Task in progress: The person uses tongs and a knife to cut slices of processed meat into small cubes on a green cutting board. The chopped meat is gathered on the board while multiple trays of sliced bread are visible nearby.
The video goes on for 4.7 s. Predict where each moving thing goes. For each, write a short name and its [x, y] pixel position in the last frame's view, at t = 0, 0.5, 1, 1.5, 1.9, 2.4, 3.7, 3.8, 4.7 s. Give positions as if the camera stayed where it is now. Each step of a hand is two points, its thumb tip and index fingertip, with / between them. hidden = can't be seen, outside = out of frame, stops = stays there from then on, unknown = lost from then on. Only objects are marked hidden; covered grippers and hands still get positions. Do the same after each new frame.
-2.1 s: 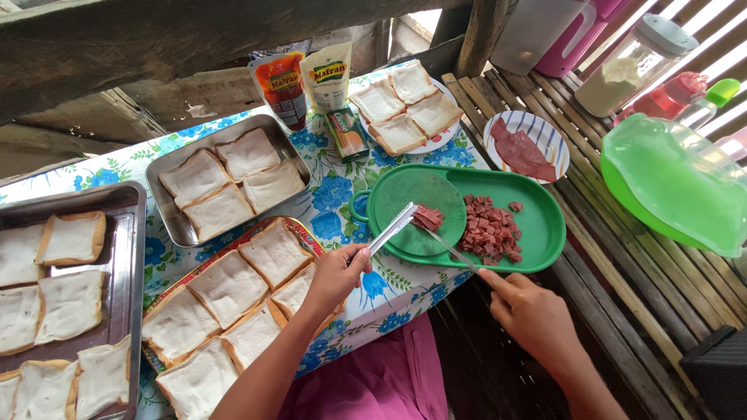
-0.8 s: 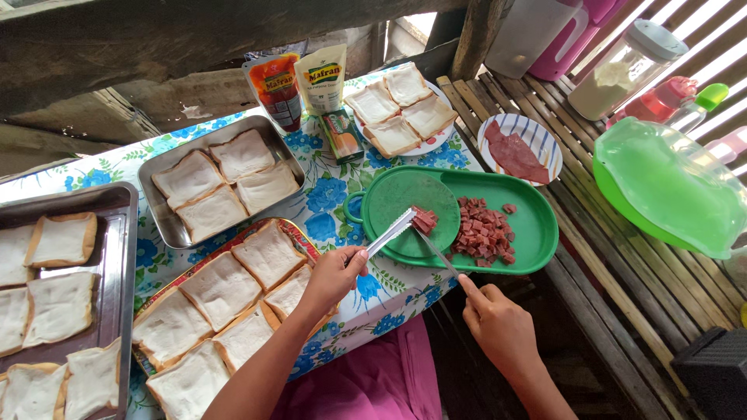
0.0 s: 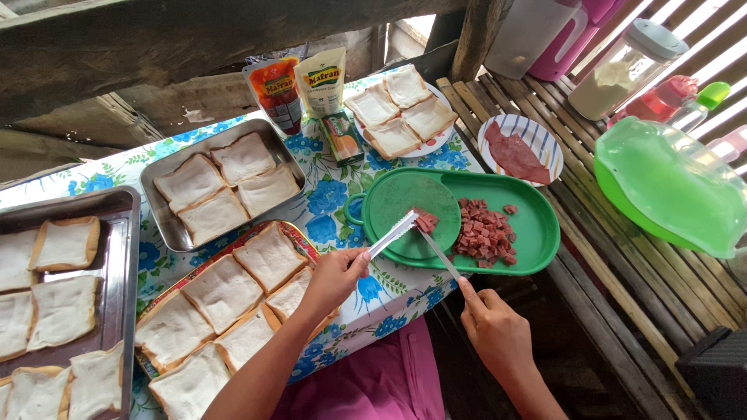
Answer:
metal tongs: [391, 234] [396, 224] [404, 216] [396, 216] [385, 237] [393, 231] [400, 206] [400, 205] [392, 219]
black-handled knife: [445, 259] [450, 254] [466, 252] [460, 250] [457, 278] [446, 264] [457, 270] [455, 268] [458, 255]
left hand: [369, 253]/[374, 253] [371, 239]/[371, 253] [379, 222]/[370, 245] [372, 224]/[371, 242] [357, 246]/[352, 267] [368, 239]/[369, 247] [382, 214]/[382, 215] [382, 215]/[381, 217] [371, 239]/[372, 224]
right hand: [466, 307]/[461, 277] [473, 302]/[469, 274] [494, 299]/[489, 268] [486, 288]/[478, 261] [493, 318]/[480, 289] [469, 310]/[463, 281] [481, 310]/[476, 282] [481, 310]/[477, 283] [473, 300]/[477, 274]

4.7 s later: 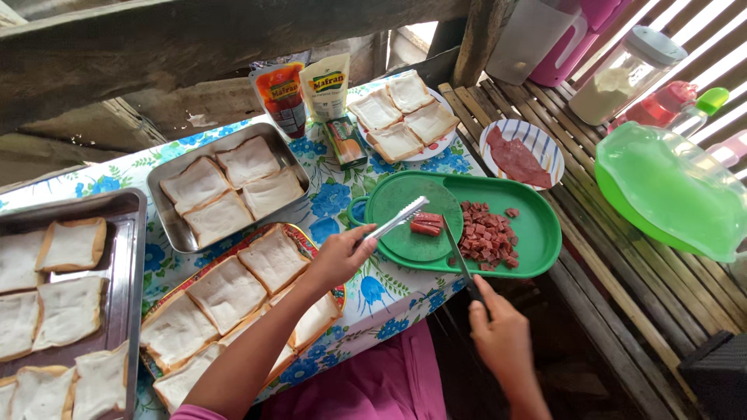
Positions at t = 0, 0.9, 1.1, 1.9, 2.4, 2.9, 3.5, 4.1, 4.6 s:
metal tongs: [394, 222] [405, 228] [405, 229] [407, 226] [399, 235] [403, 240] [412, 230] stops
black-handled knife: [460, 257] [446, 253] [445, 250] [440, 245] [440, 248] [441, 246] [439, 242] stops
left hand: [374, 241]/[375, 227] [383, 242]/[388, 246] [390, 250]/[395, 244] [391, 252]/[394, 238] [385, 259]/[388, 248] [385, 263]/[388, 252] [398, 251]/[399, 238] stops
right hand: [475, 302]/[479, 275] [447, 298]/[453, 275] [442, 296]/[451, 272] [435, 294]/[449, 262] [437, 298]/[450, 267] [438, 295]/[450, 265] [429, 293]/[445, 261] [420, 290]/[440, 257] [430, 285]/[444, 252]

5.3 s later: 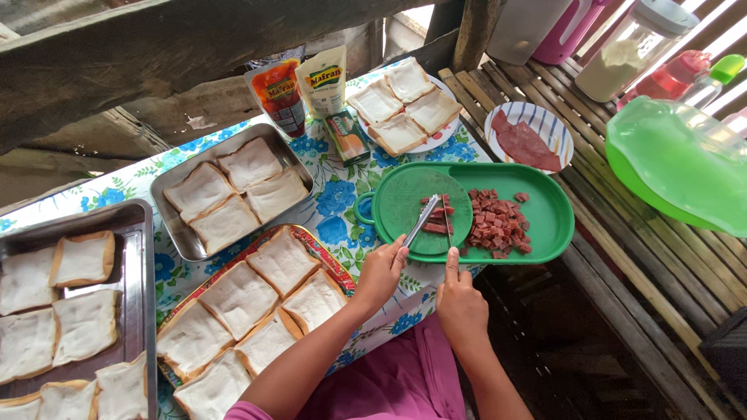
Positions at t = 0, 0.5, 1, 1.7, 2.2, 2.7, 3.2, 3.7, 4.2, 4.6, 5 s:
metal tongs: [419, 223] [418, 226] [422, 239] [413, 206] [418, 207] [418, 206] [412, 202] [412, 226] [401, 234] [411, 218] [412, 205]
black-handled knife: [448, 230] [451, 242] [449, 228] [467, 213] [457, 217] [456, 221] [465, 237] [485, 251] [454, 263] [463, 254] [463, 249]
left hand: [406, 248]/[407, 235] [405, 250]/[407, 237] [406, 265]/[408, 250] [399, 230]/[400, 219] [405, 225]/[406, 216] [406, 224]/[407, 214] [393, 225]/[398, 216] [386, 245]/[391, 236] [377, 253]/[383, 245] [388, 239]/[393, 230] [391, 227]/[393, 218]
right hand: [444, 284]/[455, 250] [446, 300]/[458, 265] [450, 284]/[459, 249] [474, 264]/[480, 231] [461, 265]/[469, 233] [462, 270]/[472, 238] [477, 287]/[481, 256] [488, 293]/[491, 265] [475, 308]/[470, 279] [477, 303]/[477, 272] [474, 298]/[476, 268]

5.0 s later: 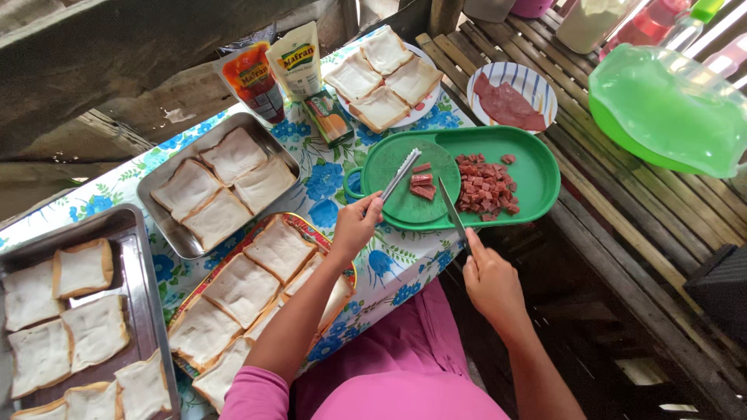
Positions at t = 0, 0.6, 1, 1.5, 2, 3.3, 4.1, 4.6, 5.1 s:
metal tongs: [398, 176] [398, 192] [395, 190] [392, 189] [393, 192] [407, 198] stops
black-handled knife: [454, 213] [451, 223] [449, 219] [455, 212] [456, 213] [441, 210] [458, 210] [442, 209] [434, 206]
left hand: [380, 201]/[382, 192] [378, 215]/[381, 206] [376, 215]/[379, 205] [375, 212]/[379, 203] [375, 213]/[379, 205] [388, 217]/[392, 210] stops
right hand: [470, 260]/[469, 230] [467, 269]/[465, 239] [469, 258]/[465, 230] [479, 248]/[471, 220] [480, 251]/[472, 223] [445, 257]/[453, 226] [462, 251]/[473, 223] [451, 257]/[455, 225] [439, 250]/[447, 220]

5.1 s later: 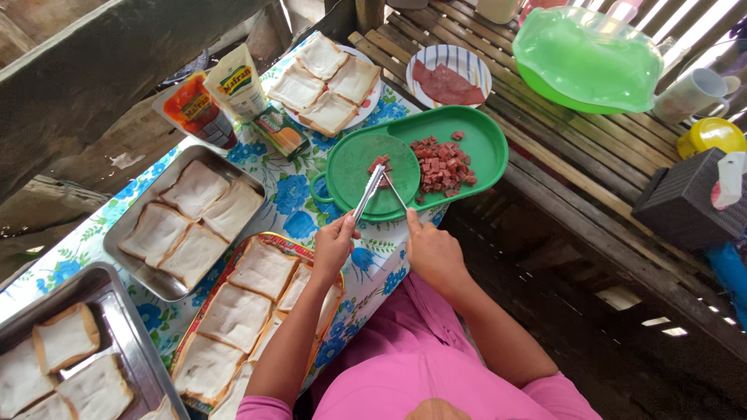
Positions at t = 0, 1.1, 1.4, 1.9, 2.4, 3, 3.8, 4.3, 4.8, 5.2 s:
metal tongs: [366, 194] [368, 194] [366, 193] [366, 190] [382, 190] [383, 184] [383, 185] [348, 187] [355, 186] [370, 188]
black-handled knife: [398, 197] [401, 199] [402, 195] [426, 189] [438, 193] [420, 196] [440, 183] [398, 200] [422, 193] [433, 182]
left hand: [352, 216]/[357, 209] [357, 219]/[358, 209] [356, 218]/[357, 209] [352, 216]/[356, 208] [364, 216]/[368, 205] [369, 210]/[371, 201] [367, 212]/[371, 203] [333, 212]/[342, 205] [341, 211]/[347, 204] [354, 213]/[358, 206]
right hand: [411, 239]/[413, 208] [415, 247]/[416, 214] [417, 239]/[415, 206] [444, 228]/[441, 200] [450, 230]/[448, 202] [435, 237]/[434, 208] [446, 227]/[448, 196] [418, 237]/[414, 209] [440, 227]/[439, 201] [447, 226]/[447, 197]

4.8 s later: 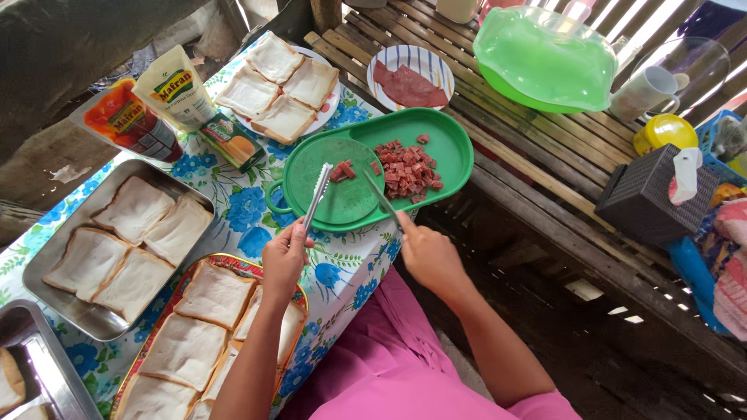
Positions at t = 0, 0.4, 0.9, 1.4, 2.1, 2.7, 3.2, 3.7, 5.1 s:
metal tongs: [315, 198] [331, 199] [336, 197] [339, 197] [360, 190] [310, 190] [314, 193] [312, 188] [312, 196]
black-handled knife: [385, 202] [397, 191] [400, 186] [393, 191] [414, 185] [381, 190] [373, 204] [356, 208] [376, 191]
left hand: [301, 226]/[308, 217] [316, 227]/[321, 218] [321, 224]/[326, 216] [324, 224]/[328, 216] [346, 213]/[349, 206] [297, 218]/[305, 210] [301, 222]/[307, 213] [299, 214]/[303, 206] [299, 222]/[305, 215]
right hand: [406, 237]/[403, 210] [413, 235]/[412, 205] [422, 226]/[417, 198] [421, 222]/[410, 198] [433, 214]/[426, 189] [407, 225]/[400, 197] [402, 239]/[392, 212] [387, 244]/[377, 216] [399, 225]/[391, 200]

